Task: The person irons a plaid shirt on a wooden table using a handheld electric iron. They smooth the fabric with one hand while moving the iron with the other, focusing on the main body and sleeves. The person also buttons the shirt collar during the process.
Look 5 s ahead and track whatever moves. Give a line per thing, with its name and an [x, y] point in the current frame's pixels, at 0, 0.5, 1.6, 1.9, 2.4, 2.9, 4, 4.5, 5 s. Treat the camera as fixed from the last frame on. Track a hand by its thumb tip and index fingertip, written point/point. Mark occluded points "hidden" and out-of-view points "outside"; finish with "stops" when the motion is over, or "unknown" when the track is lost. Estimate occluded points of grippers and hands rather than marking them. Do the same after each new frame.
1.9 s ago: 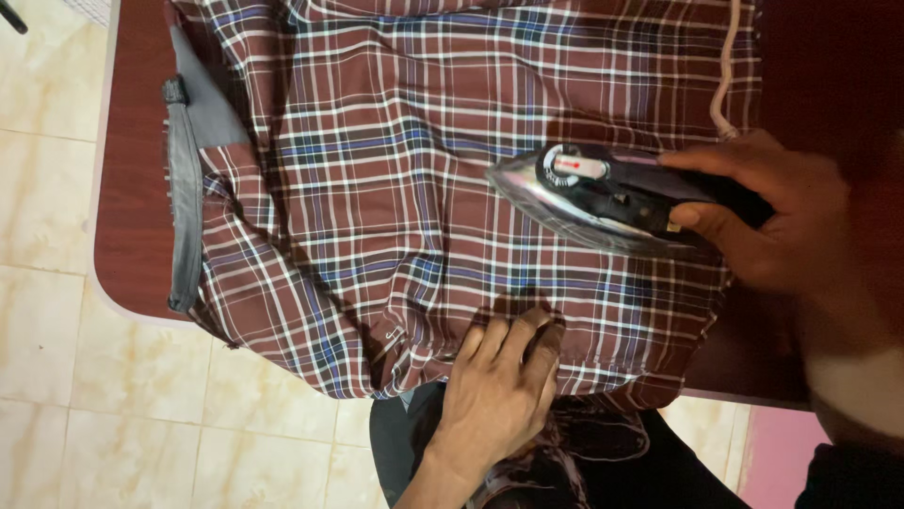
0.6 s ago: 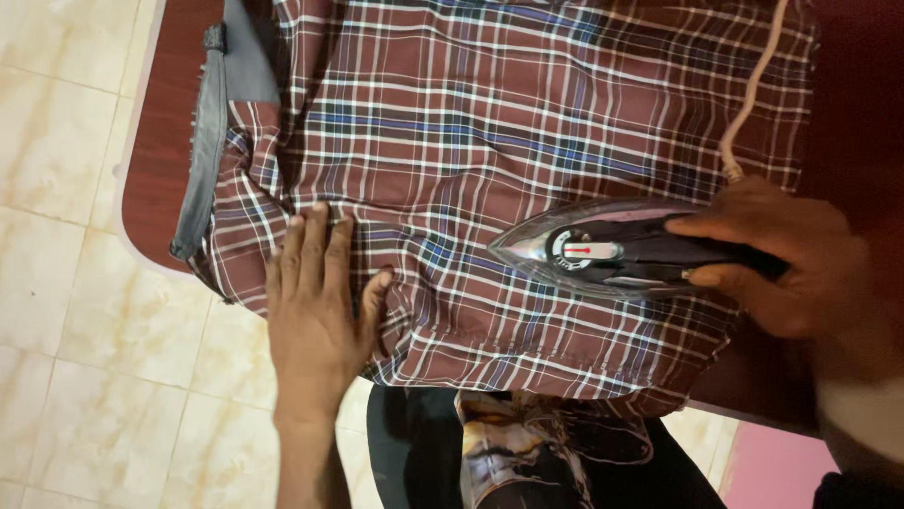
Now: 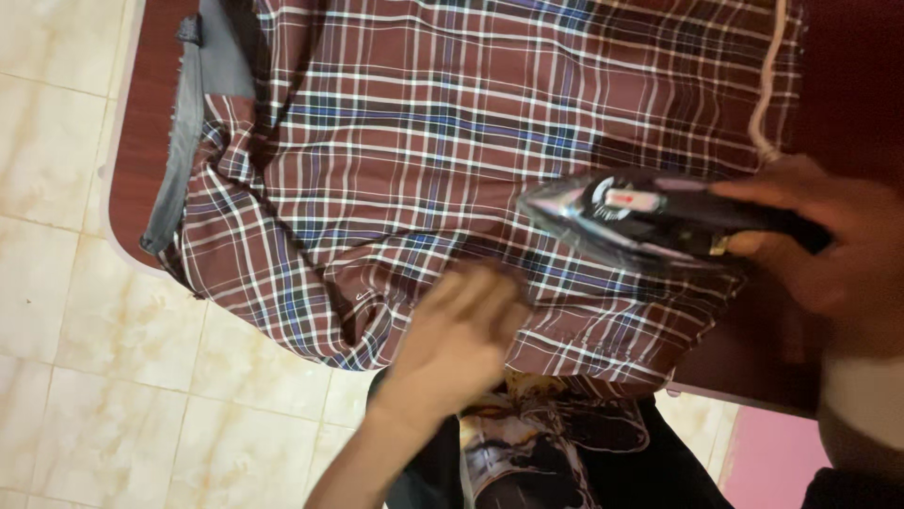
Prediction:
black and pink electric iron: [661, 221] [701, 203] [564, 260] [558, 256] [548, 245] [543, 227] [624, 158] [517, 198] [520, 223]
maroon plaid shirt: [473, 163] [539, 168] [553, 171] [546, 169] [544, 165] [540, 162] [561, 201] [583, 198] [564, 183]
left hand: [502, 316]/[514, 304] [730, 367]/[735, 292] [454, 386]/[461, 348] [453, 380]/[463, 345] [453, 380]/[463, 347] [463, 388]/[461, 364] [581, 355]/[557, 269] [605, 358]/[584, 281] [455, 346]/[456, 297]
right hand: [737, 243]/[727, 199] [792, 216]/[793, 178] [624, 280]/[603, 247] [620, 280]/[594, 245] [607, 263]/[584, 236] [601, 249]/[582, 208] [678, 162]/[695, 124] [625, 232]/[624, 183] [586, 235]/[583, 192]

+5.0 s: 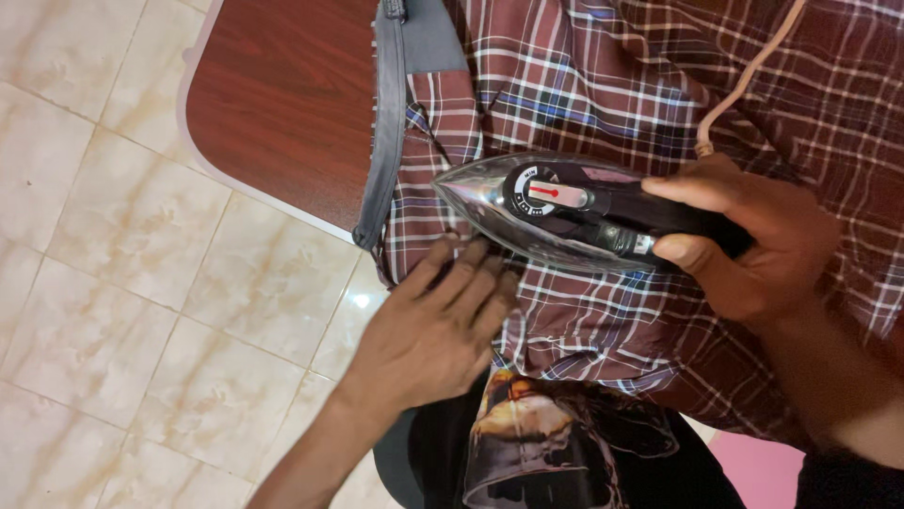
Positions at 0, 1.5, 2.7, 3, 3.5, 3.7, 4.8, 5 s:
black and pink electric iron: [586, 212] [638, 179] [711, 155] [726, 154] [665, 182] [606, 211] [628, 157] [596, 188]
maroon plaid shirt: [643, 177] [622, 198] [645, 190] [645, 193] [635, 189] [639, 183] stops
left hand: [493, 329]/[499, 280] [529, 373]/[520, 345] [538, 231]/[526, 155] [403, 234]/[418, 187] [533, 319]/[510, 282] [532, 338]/[522, 280] [510, 342]/[524, 315] [519, 342]/[523, 315]
right hand: [660, 234]/[659, 189] [675, 201]/[700, 147] [744, 169]/[763, 137] [764, 168]/[790, 136] [737, 208]/[724, 164] [655, 244]/[653, 187] [667, 180]/[659, 123] [640, 211]/[633, 158]

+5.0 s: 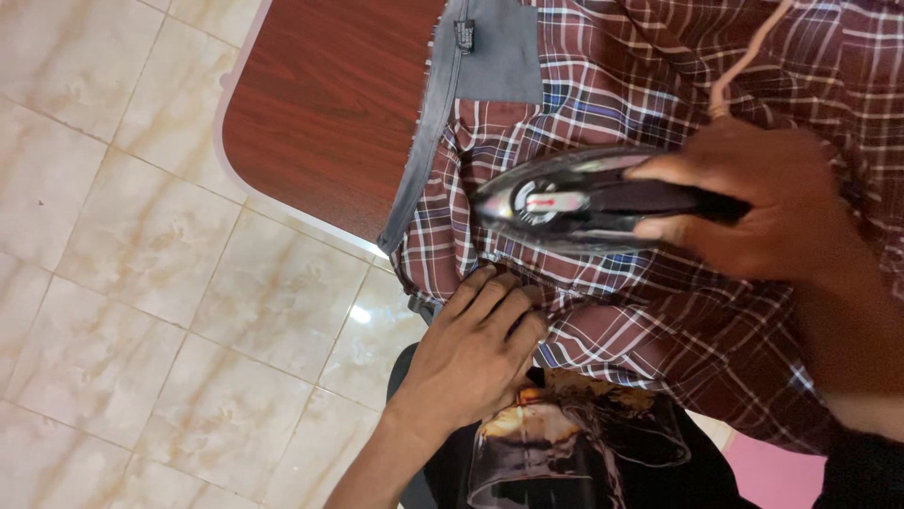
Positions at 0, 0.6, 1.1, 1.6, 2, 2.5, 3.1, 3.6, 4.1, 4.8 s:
black and pink electric iron: [605, 201] [579, 184] [574, 175] [578, 170] [569, 171] [571, 180] [559, 157] [551, 135] [618, 102] [777, 127]
maroon plaid shirt: [650, 198] [651, 206] [651, 207] [651, 203] [647, 201] [651, 206] [644, 207] [641, 211] [627, 200] [613, 178]
left hand: [530, 351]/[534, 324] [521, 345]/[539, 324] [527, 342]/[544, 322] [440, 117]/[407, 116] [427, 94]/[410, 85] [434, 114]/[430, 82] [431, 181]/[425, 87] [440, 181]/[421, 73] [429, 177]/[404, 63] [368, 180]/[353, 94]
right hand: [648, 223]/[640, 173] [607, 193]/[604, 153] [600, 181]/[601, 142] [601, 181]/[604, 141] [597, 184]/[607, 135] [607, 190]/[614, 144] [595, 168]/[597, 125] [585, 143]/[586, 104] [647, 112]/[665, 79] [824, 133]/[856, 103]

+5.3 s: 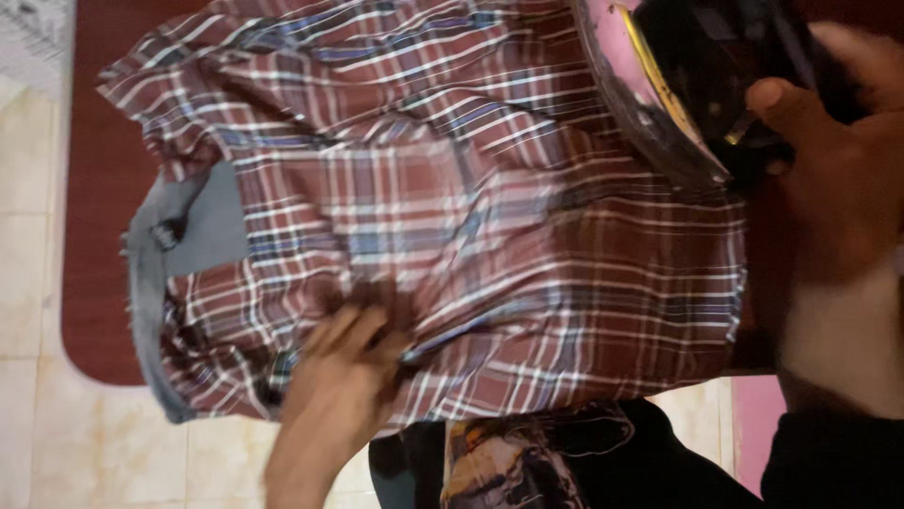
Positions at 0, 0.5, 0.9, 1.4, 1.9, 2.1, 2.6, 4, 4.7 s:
black and pink electric iron: [699, 78] [718, 83] [645, 176] [636, 193] [667, 133] [683, 93] [746, 58] [736, 49] [638, 100]
maroon plaid shirt: [452, 212] [477, 212] [490, 169] stops
left hand: [390, 386]/[401, 344] [598, 354]/[586, 311] [630, 393]/[650, 335] [615, 388]/[651, 344] [621, 402]/[649, 362] [622, 404]/[653, 364] [626, 411]/[657, 375] [619, 363]/[614, 303] [590, 334]/[560, 253]
right hand: [758, 94]/[792, 58] [767, 99]/[798, 65] [688, 198]/[691, 145] [679, 211]/[671, 164] [701, 139]/[716, 99] [717, 95]/[747, 61] [778, 58]/[807, 36] [784, 48]/[820, 6] [668, 98]/[679, 60]

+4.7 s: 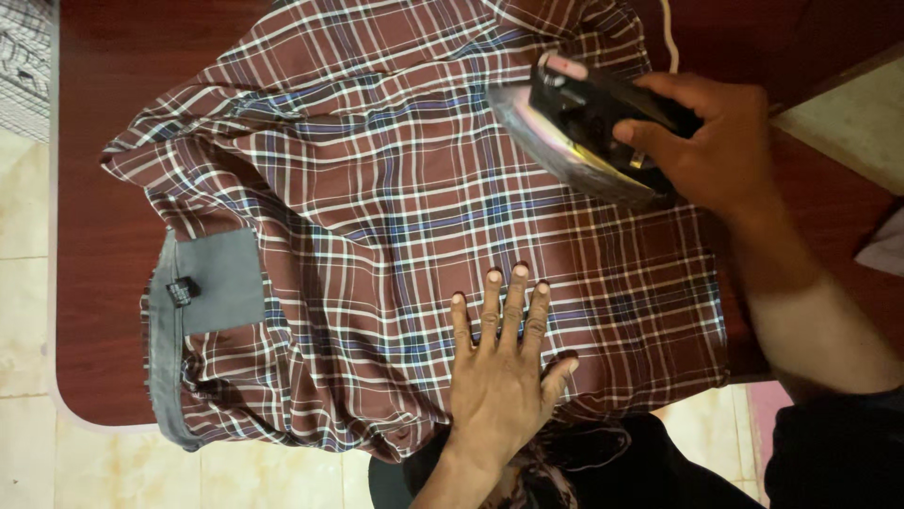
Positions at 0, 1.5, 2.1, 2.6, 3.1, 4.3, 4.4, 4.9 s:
black and pink electric iron: [593, 130] [551, 192] [510, 210] [474, 185] [475, 150] [495, 180] [493, 189] [503, 186]
left hand: [578, 361]/[539, 284] [575, 359]/[536, 287] [573, 361]/[542, 291] [574, 365]/[546, 294] [577, 367]/[549, 297] [533, 336]/[502, 282] [529, 336]/[499, 281] [551, 348]/[527, 282]
right hand: [621, 126]/[626, 89] [588, 198]/[576, 155] [540, 213]/[518, 178] [506, 189]/[493, 152] [493, 150]/[499, 117] [517, 181]/[512, 141] [519, 187]/[510, 149] [601, 30]/outside

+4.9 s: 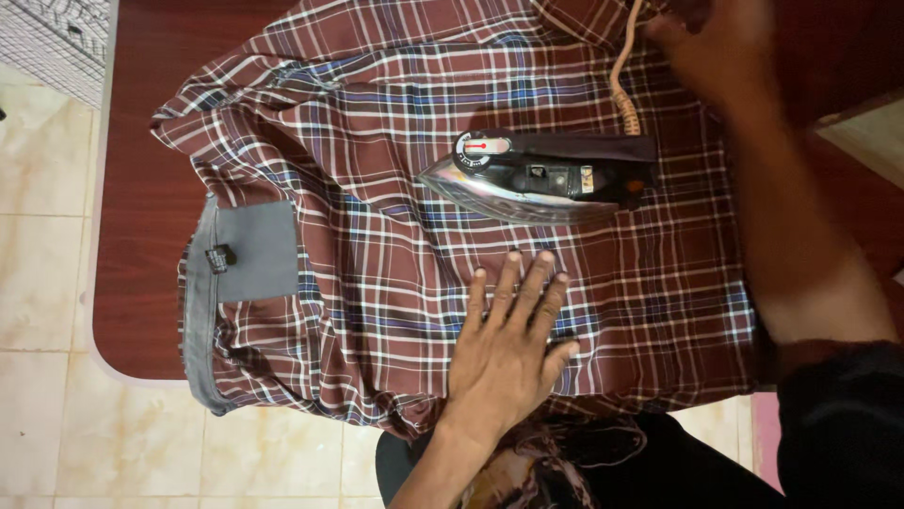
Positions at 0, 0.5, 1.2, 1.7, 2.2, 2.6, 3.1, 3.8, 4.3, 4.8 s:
black and pink electric iron: [544, 175] [544, 175] [557, 179] [544, 201] [532, 207] [525, 207] [524, 204] [533, 202] [548, 202] [548, 202]
maroon plaid shirt: [473, 219] [492, 224] [506, 227] [492, 219] [491, 209] [519, 220] [516, 219] [483, 204] [496, 200] [495, 200]
left hand: [579, 346]/[560, 278] [606, 367]/[588, 292] [618, 383]/[640, 343] [602, 388]/[613, 375] [302, 59]/[297, 42] [374, 120]/[404, 101] [399, 70]/[404, 74] outside [367, 144]/[359, 104] [396, 251]/[365, 201]
right hand: [659, 25]/outside [732, 77]/[741, 38] [566, 194]/[561, 135] [577, 199]/[570, 169] [558, 214]/[549, 177] [562, 210]/[536, 168] [560, 205]/[543, 168] [553, 202]/[542, 166] [674, 70]/[669, 57] [635, 31]/[626, 15]

